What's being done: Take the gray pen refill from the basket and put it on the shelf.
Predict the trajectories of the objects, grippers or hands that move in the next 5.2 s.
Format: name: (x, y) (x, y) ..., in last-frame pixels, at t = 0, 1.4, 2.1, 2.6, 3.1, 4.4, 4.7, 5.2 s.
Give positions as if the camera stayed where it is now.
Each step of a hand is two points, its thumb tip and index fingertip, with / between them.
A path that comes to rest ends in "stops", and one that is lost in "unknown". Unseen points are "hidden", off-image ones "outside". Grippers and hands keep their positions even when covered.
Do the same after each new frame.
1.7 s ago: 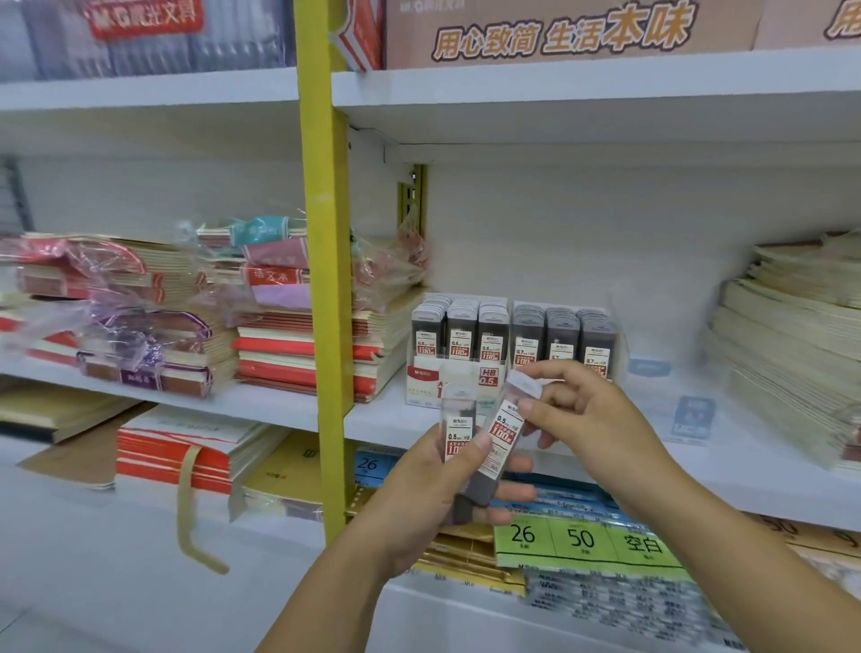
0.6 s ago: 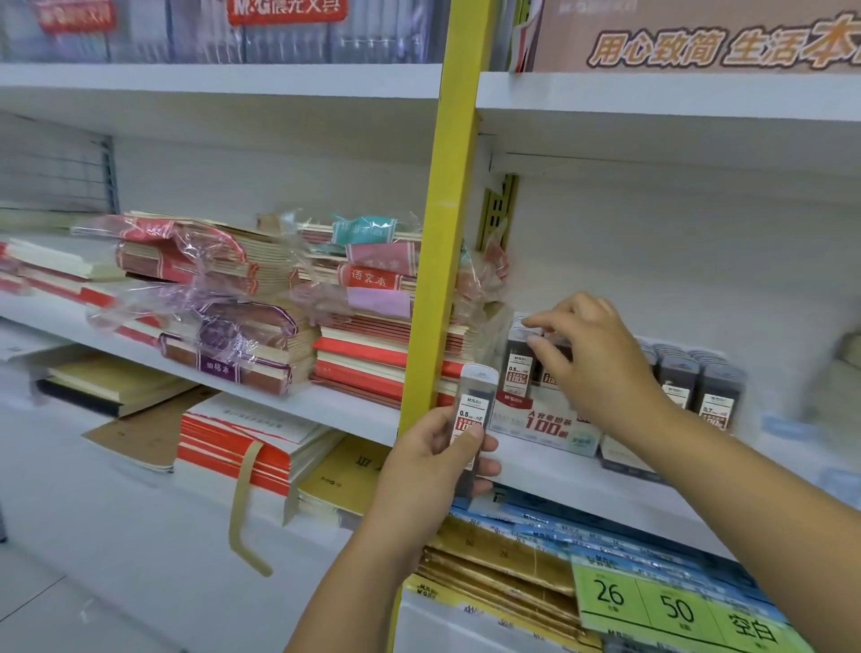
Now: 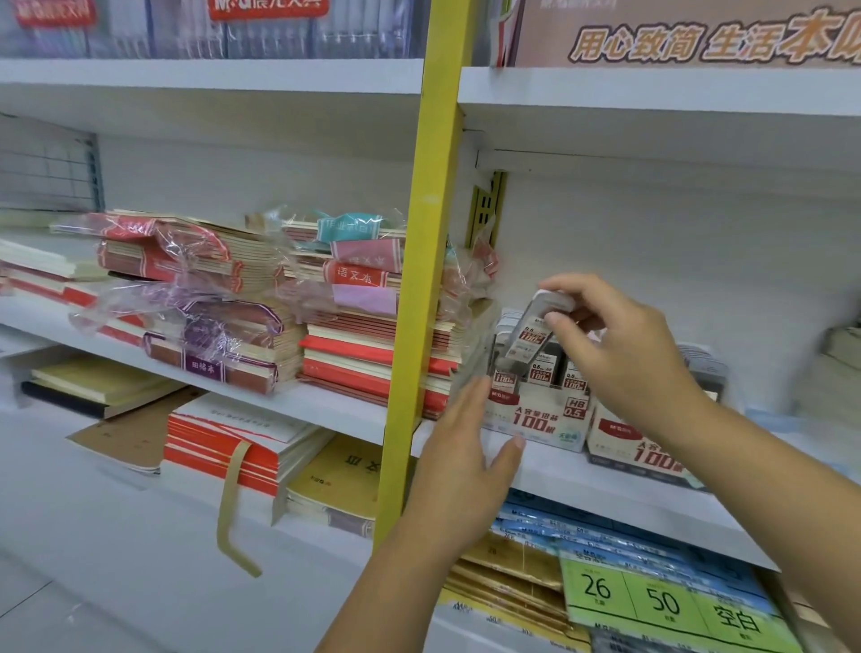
gray refill case: hidden hidden hidden hidden hidden (607, 472) (582, 335) (665, 344)
gray refill case: hidden hidden hidden outside outside (455, 487) (445, 458) (500, 449)
left hand: (520, 430)/(490, 364) outside outside outside outside (521, 484)/(515, 474) (506, 448)/(495, 460) (559, 458)/(559, 442)
right hand: (548, 316)/(532, 286) outside outside outside outside (642, 460)/(646, 434) (599, 314)/(587, 289) (671, 316)/(685, 288)

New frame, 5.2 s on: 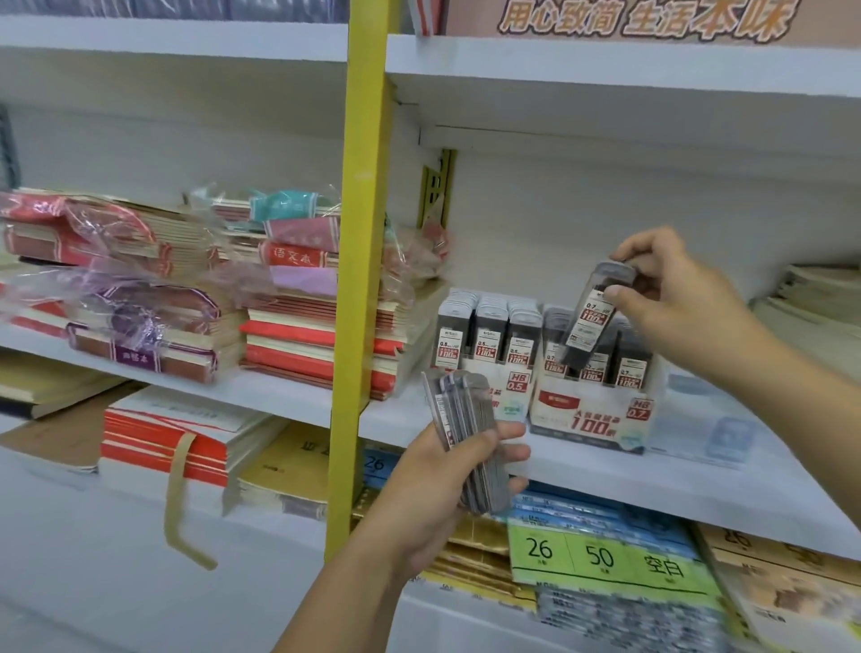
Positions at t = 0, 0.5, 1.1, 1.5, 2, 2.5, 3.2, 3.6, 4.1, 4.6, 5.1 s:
gray refill case: (596, 316) (601, 363) hidden hidden hidden hidden hidden hidden hidden hidden hidden
gray refill case: (484, 439) (526, 457) (569, 452) (586, 411) (562, 358) (573, 359) (573, 359) hidden hidden hidden hidden
gray refill case: hidden (493, 449) (503, 470) (491, 460) (480, 439) (533, 437) (561, 447) (622, 334) (561, 360) (577, 362) (577, 362)
gray refill case: hidden hidden hidden hidden hidden hidden (491, 457) (472, 436) (480, 440) (542, 460) (555, 454)
gray refill case: (443, 424) (460, 437) (466, 453) (457, 445) (457, 428) (492, 438) (460, 438) (446, 433) (452, 423) (495, 446) (479, 444)
left hand: (497, 430)/(500, 415) (526, 442)/(531, 424) (535, 469)/(526, 450) (521, 452)/(516, 436) (514, 459)/(512, 421) (549, 450)/(563, 433) (523, 453)/(525, 439) (498, 426)/(515, 415) (496, 435)/(501, 427) (540, 450)/(559, 460) (539, 480)/(530, 456)
right hand: (602, 289)/(612, 262) (575, 359)/(565, 331) (581, 405)/(576, 376) (609, 379)/(616, 345) (569, 340)/(564, 321) (535, 414)/(534, 362) (577, 403)/(570, 374) (653, 317)/(663, 284) (567, 346)/(566, 325) (550, 412)/(542, 386) (574, 410)/(569, 387)

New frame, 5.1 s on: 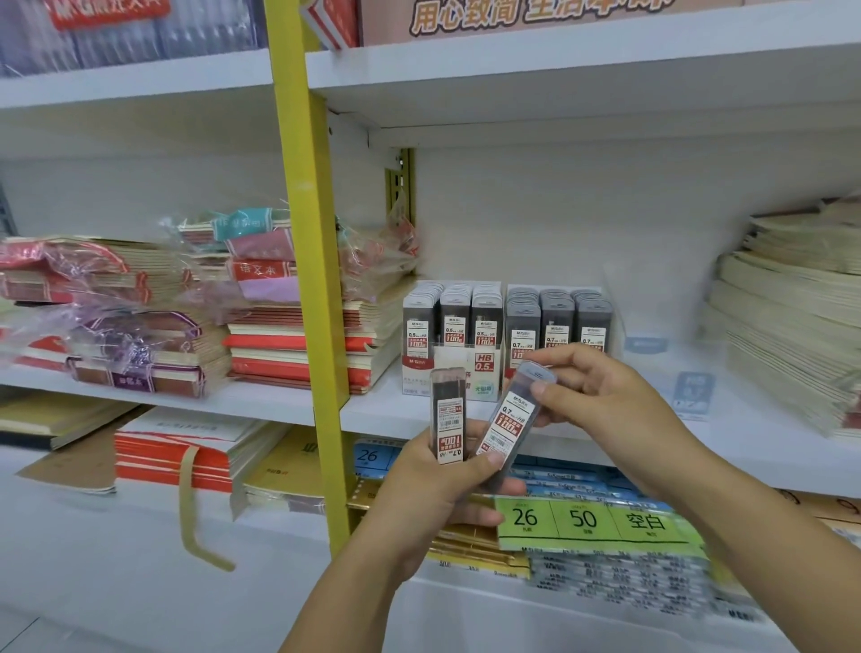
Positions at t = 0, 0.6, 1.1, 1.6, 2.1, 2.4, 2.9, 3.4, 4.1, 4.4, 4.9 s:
gray refill case: (511, 424) (530, 326) (521, 338) (521, 338) hidden hidden hidden hidden hidden hidden hidden
gray refill case: (448, 424) (439, 404) (470, 418) (510, 449) (553, 291) (527, 341) stops
left hand: (503, 450)/(495, 430) (454, 413)/(458, 414) (486, 446)/(488, 426) (485, 418)/(482, 390) (529, 414)/(506, 358) (530, 420)/(505, 363) (492, 588)/(502, 547) outside outside outside outside
right hand: (526, 381)/(521, 361) (540, 292)/(535, 275) (489, 374)/(470, 338) (515, 459)/(519, 444) (548, 289)/(571, 243) (526, 317)/(527, 291) (589, 522)/(578, 507) outside outside outside outside

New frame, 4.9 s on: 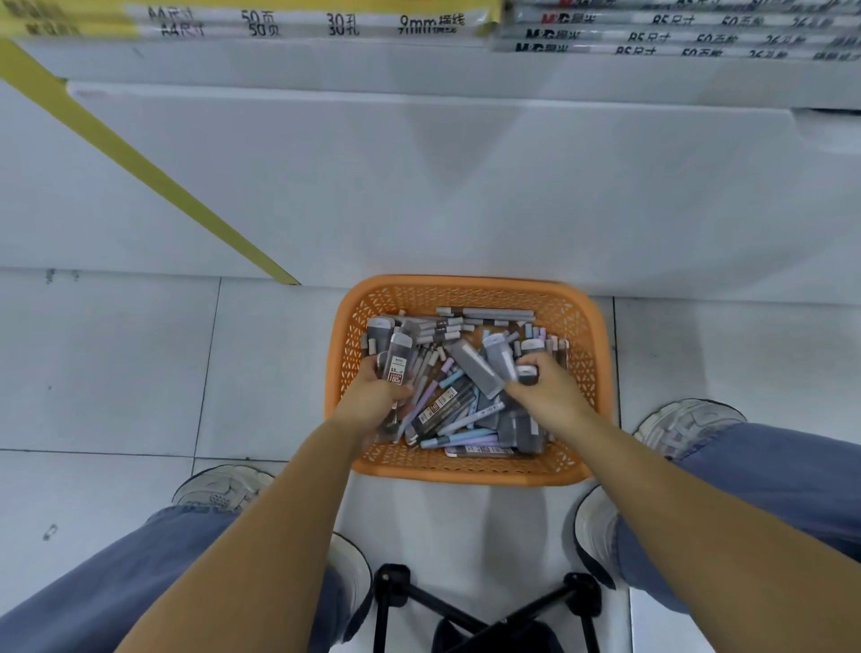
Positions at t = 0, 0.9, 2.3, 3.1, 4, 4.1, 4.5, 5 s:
gray refill case with white cap: (397, 364) (394, 376) (378, 286) hidden hidden hidden hidden hidden
left hand: (409, 389)/(401, 359) (411, 381)/(410, 382) (498, 337)/(482, 277) unknown
right hand: (503, 380)/(514, 362) (498, 373)/(506, 357) (540, 251)/(522, 246) unknown

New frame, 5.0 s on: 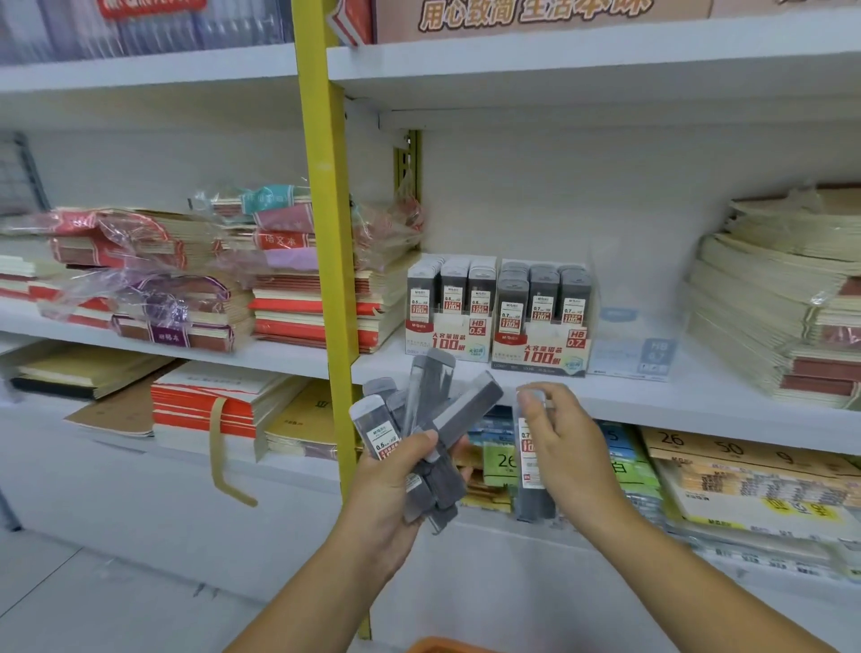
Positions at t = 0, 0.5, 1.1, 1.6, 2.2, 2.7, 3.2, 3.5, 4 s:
gray refill case: (533, 455) (558, 280) (544, 294) (544, 294) hidden hidden hidden hidden hidden
gray refill case: (461, 413) (461, 324) (497, 344) (521, 394) (560, 317) (543, 308) stops
gray refill case: (430, 401) (431, 314) (471, 322) (454, 372) (465, 348) (476, 353) (507, 383) (513, 391) (537, 382)
gray refill case with white cap: (385, 444) (391, 358) (417, 368) (403, 399) (416, 381) (424, 382) (447, 401) (454, 406) (443, 401)
left hand: (439, 439)/(430, 409) (442, 351)/(438, 329) (475, 368)/(463, 340) (457, 401)/(456, 382) (471, 376)/(466, 355) (479, 385)/(476, 366) (507, 405)/(499, 390) (507, 411)/(494, 391) (491, 401)/(482, 384)
right hand: (521, 390)/(515, 386) (556, 251)/(565, 247) (512, 322)/(511, 299) (532, 393)/(530, 373) (557, 319)/(567, 259) (553, 295)/(541, 271) (511, 359)/(511, 328) (515, 357)/(519, 335) (552, 360)/(547, 337)

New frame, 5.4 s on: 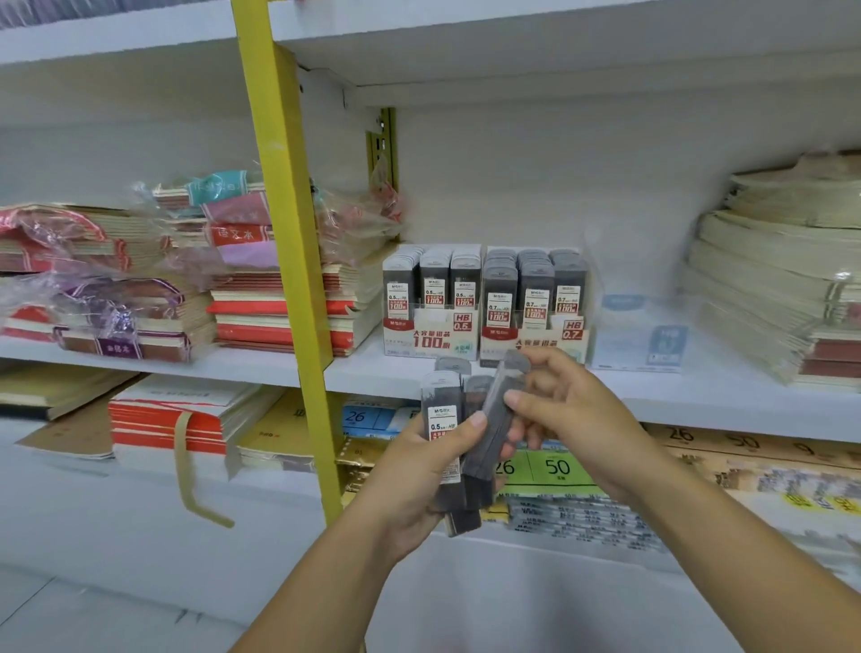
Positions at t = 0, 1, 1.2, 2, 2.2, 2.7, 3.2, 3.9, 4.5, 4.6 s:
gray refill case: (494, 420) (522, 402) (581, 266) (535, 299) stops
gray refill case: hidden (469, 415) (450, 398) (468, 408) (492, 422) (540, 401) (615, 233) (564, 293) stops
gray refill case with white cap: (443, 431) (443, 428) (423, 410) (436, 426) (443, 432) (450, 434) (449, 396) (483, 401) (496, 410) (483, 381)
gray refill case: hidden hidden hidden hidden hidden (452, 377) (440, 346) (454, 383) (454, 404) (437, 396)
left hand: (486, 421)/(489, 410) (491, 422)/(472, 404) (469, 403)/(462, 385) (482, 413)/(485, 395) (499, 417)/(496, 402) (493, 436)/(483, 422) (471, 392)/(475, 381) (486, 388)/(491, 372) (491, 414)/(484, 392) (463, 390)/(467, 378)
right hand: (502, 394)/(499, 363) (536, 384)/(536, 340) (603, 254)/(614, 213) (494, 379)/(482, 363) (502, 392)/(493, 384) (552, 364)/(531, 349) (625, 224)/(644, 191) (574, 303)/(561, 274) (507, 369)/(504, 344) (490, 341)/(492, 318)

